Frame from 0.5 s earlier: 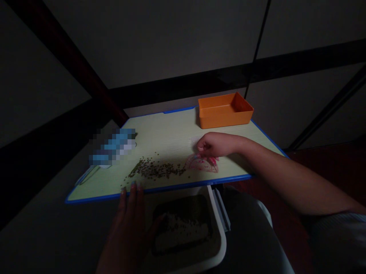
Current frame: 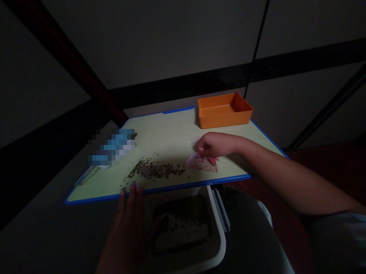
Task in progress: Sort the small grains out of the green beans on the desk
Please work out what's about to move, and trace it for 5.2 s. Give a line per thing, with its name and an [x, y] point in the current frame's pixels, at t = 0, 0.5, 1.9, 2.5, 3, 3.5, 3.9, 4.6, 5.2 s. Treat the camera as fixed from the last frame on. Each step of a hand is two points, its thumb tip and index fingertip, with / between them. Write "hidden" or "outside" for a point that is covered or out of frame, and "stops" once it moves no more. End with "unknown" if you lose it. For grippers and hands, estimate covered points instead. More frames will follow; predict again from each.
clear pink plastic protractor: [202, 163] [202, 161] [189, 159] [199, 158] [202, 161] [204, 165] [204, 162] [205, 165] [204, 174]
right hand: [199, 156]/[207, 158] [200, 154]/[208, 156] [185, 153]/[188, 153] [196, 152]/[201, 154] [199, 153]/[203, 156] [202, 157]/[205, 160] [201, 155]/[207, 158] [201, 159]/[207, 161] [201, 167]/[208, 167]

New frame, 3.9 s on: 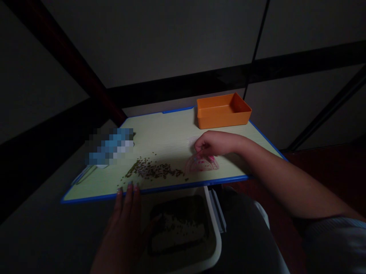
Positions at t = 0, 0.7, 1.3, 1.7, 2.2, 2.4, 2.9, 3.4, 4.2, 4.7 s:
clear pink plastic protractor: [202, 164] [202, 167] [201, 175] [201, 173] [199, 173] [195, 177] [194, 175] [193, 177] [194, 174] [197, 167]
right hand: [199, 156]/[204, 160] [199, 160]/[204, 162] [199, 168]/[205, 168] [198, 164]/[205, 165] [195, 166]/[204, 167] [194, 168]/[200, 169] [192, 165]/[200, 167] [192, 168]/[199, 168] [191, 165]/[198, 167] [192, 161]/[202, 162]

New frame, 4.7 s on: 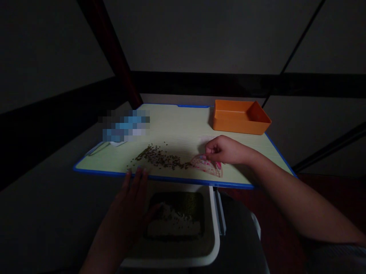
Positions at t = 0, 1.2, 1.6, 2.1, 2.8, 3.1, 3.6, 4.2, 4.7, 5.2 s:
clear pink plastic protractor: [207, 165] [202, 167] [200, 166] [198, 170] [193, 170] [196, 159] [196, 158] [197, 160] [197, 161] [202, 148]
left hand: [160, 206]/[146, 176] [160, 202]/[147, 175] [160, 203]/[147, 175] [162, 203]/[146, 175] [160, 202]/[146, 175] [158, 203]/[146, 176] [155, 206]/[145, 178] [155, 205]/[145, 178] [155, 205]/[146, 178] [159, 198]/[145, 175]
right hand: [203, 158]/[214, 161] [198, 162]/[209, 163] [195, 163]/[207, 164] [192, 168]/[204, 168] [190, 165]/[201, 167] [192, 154]/[205, 158] [193, 153]/[205, 157] [196, 155]/[205, 159] [195, 155]/[204, 159] [202, 141]/[210, 148]

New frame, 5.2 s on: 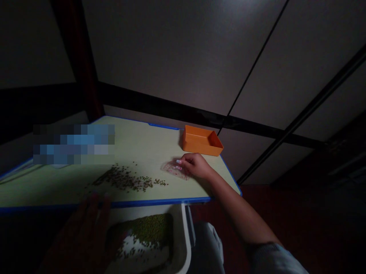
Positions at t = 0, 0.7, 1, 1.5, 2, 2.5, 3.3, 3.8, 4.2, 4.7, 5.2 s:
clear pink plastic protractor: [176, 169] [179, 174] [172, 177] [183, 171] [163, 167] [190, 166] [164, 171] [174, 181] [188, 183] [187, 189] [181, 193]
right hand: [176, 163]/[182, 169] [184, 168]/[182, 172] [175, 171]/[180, 173] [186, 165]/[189, 169] [169, 160]/[173, 165] [194, 163]/[197, 166] [165, 164]/[170, 168] [174, 174]/[182, 179] [188, 174]/[195, 182] [188, 179]/[195, 188] [182, 183]/[192, 194]

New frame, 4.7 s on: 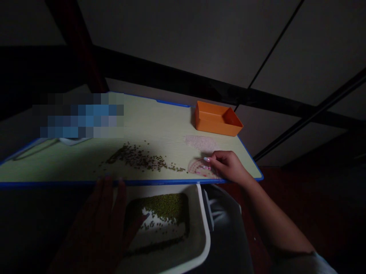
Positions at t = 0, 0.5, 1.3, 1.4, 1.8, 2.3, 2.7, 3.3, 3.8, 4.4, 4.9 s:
clear pink plastic protractor: [203, 169] [197, 173] [196, 165] [198, 164] [197, 159] [189, 163] [195, 153] [191, 164] [202, 164] [192, 171] [204, 161]
right hand: [204, 158]/[212, 168] [198, 163]/[208, 174] [201, 158]/[207, 169] [204, 156]/[211, 167] [203, 153]/[208, 163] [194, 153]/[202, 163] [202, 147]/[206, 155] [197, 154]/[207, 164] [207, 157]/[213, 166] [198, 165]/[206, 175] [210, 154]/[216, 165]

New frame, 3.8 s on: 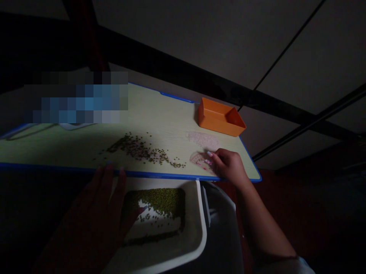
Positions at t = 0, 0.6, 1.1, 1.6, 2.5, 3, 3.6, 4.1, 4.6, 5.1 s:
clear pink plastic protractor: [203, 161] [194, 167] [205, 159] [199, 157] [198, 165] [195, 165] [190, 166] [200, 160] [197, 158] [193, 167]
right hand: [210, 154]/[214, 164] [200, 162]/[207, 172] [212, 152]/[217, 163] [206, 151]/[210, 160] [200, 156]/[209, 166] [195, 156]/[204, 165] [196, 159]/[204, 169] [207, 154]/[211, 164] [202, 151]/[208, 161] [198, 159]/[207, 169]

